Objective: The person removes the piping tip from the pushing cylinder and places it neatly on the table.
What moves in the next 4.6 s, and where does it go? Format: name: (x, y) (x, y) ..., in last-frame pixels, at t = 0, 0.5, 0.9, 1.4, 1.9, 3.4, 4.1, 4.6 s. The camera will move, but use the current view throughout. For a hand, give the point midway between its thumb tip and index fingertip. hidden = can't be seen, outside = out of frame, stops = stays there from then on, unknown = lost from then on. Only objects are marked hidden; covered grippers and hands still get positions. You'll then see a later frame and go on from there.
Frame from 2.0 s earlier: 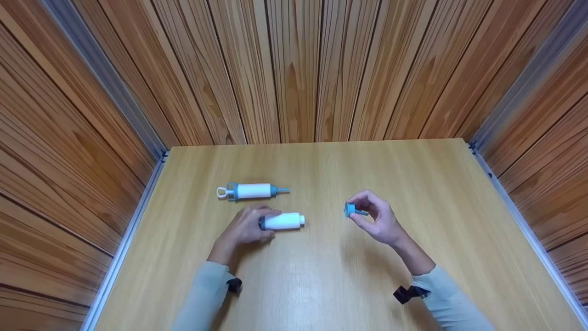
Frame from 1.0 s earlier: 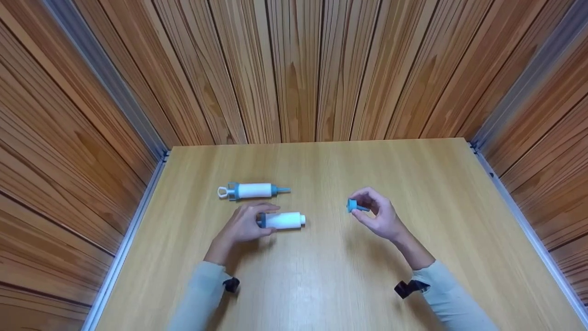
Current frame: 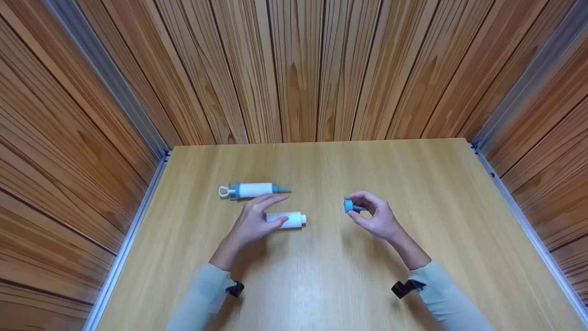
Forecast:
blue screw collar ring: (348, 206) (344, 204) (338, 203) (336, 202) (332, 204) (328, 207) (325, 207) (322, 205)
slender blue piping tip: (359, 209) (354, 206) (349, 205) (346, 206) (342, 208) (337, 211) (335, 210) (332, 207)
left hand: (292, 207) (298, 203) (303, 200) (313, 202) (321, 204) stops
right hand: (351, 207) (347, 206) (342, 205) (339, 205) (336, 205) (331, 209) (334, 207) (336, 209)

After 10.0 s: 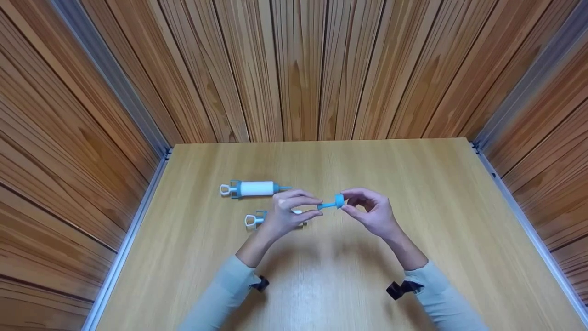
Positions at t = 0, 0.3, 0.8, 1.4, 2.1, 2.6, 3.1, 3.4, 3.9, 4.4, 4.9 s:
blue screw collar ring: (339, 200) (348, 197) (364, 194) (379, 194) (386, 202) (391, 208) (395, 213) (396, 217) stops
slender blue piping tip: (327, 206) (329, 204) (337, 198) (348, 196) (358, 207) (359, 209) (359, 215) (357, 218) stops
left hand: (326, 208) (328, 207) (335, 201) (346, 198) (357, 208) (358, 211) (359, 216) (358, 219) stops
right hand: (347, 202) (356, 199) (372, 196) (387, 197) (393, 204) (397, 209) (402, 214) (403, 217) (402, 219) stops

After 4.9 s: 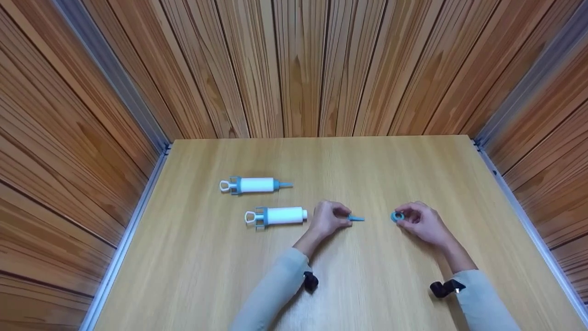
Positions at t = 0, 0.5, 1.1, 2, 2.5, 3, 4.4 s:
left hand: (356, 218) (357, 218) (353, 208) (330, 186) (309, 179) (286, 174) (259, 185)
right hand: (401, 218) (402, 216) (404, 209) (380, 201) (358, 198) (351, 197) (357, 193)

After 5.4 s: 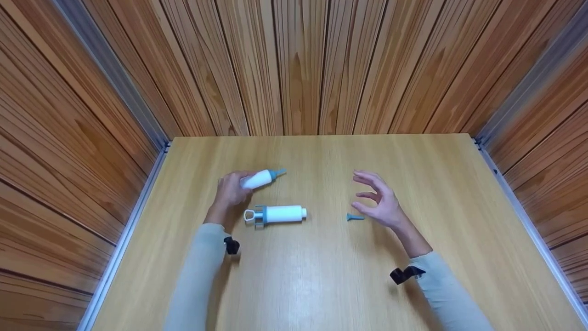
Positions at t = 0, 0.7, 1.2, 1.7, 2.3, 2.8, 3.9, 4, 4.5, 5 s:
white piping syringe with blue nozzle: (254, 181) (259, 180) (268, 182) (281, 188) (296, 195) (306, 198) (311, 205) stops
left hand: (257, 182) (261, 181) (270, 184) (284, 189) (300, 197) (310, 200) (315, 208) stops
right hand: (359, 190) (362, 187) (359, 190) (354, 192) (341, 197) (337, 200) (341, 204) stops

